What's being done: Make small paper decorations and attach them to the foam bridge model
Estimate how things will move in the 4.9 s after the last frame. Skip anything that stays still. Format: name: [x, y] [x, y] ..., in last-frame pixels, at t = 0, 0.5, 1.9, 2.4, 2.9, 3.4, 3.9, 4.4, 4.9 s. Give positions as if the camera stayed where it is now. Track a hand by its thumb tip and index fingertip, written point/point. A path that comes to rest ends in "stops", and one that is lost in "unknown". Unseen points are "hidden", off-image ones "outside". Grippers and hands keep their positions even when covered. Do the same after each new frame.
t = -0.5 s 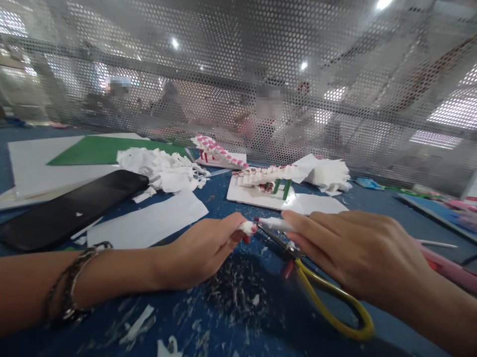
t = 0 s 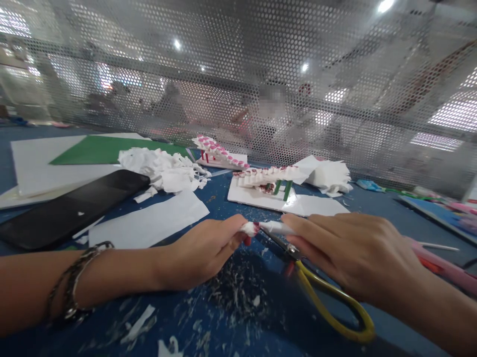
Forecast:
white marker pen with red tip: [279, 228] [277, 231] [279, 244] [280, 237] [275, 241] stops
left hand: [239, 234]/[240, 247] [238, 235]/[239, 247] [245, 232]/[227, 239] [243, 233]/[225, 240] [240, 231]/[223, 241] [243, 232]/[221, 243] [243, 231]/[224, 242] [242, 233]/[225, 241] [245, 231]/[227, 241]
right hand: [296, 241]/[290, 230] [296, 241]/[291, 233] [297, 248]/[289, 233] [294, 251]/[288, 237] [293, 254]/[286, 236] [292, 256]/[285, 237] [292, 257]/[286, 240] [290, 255]/[285, 237] [292, 251]/[285, 235]

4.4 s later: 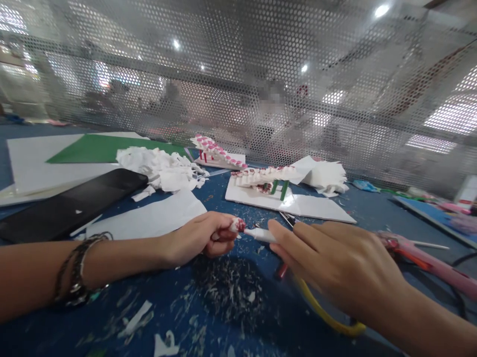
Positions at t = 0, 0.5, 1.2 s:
left hand: [236, 227]/[220, 233] [239, 225]/[222, 233] [241, 222]/[229, 243]

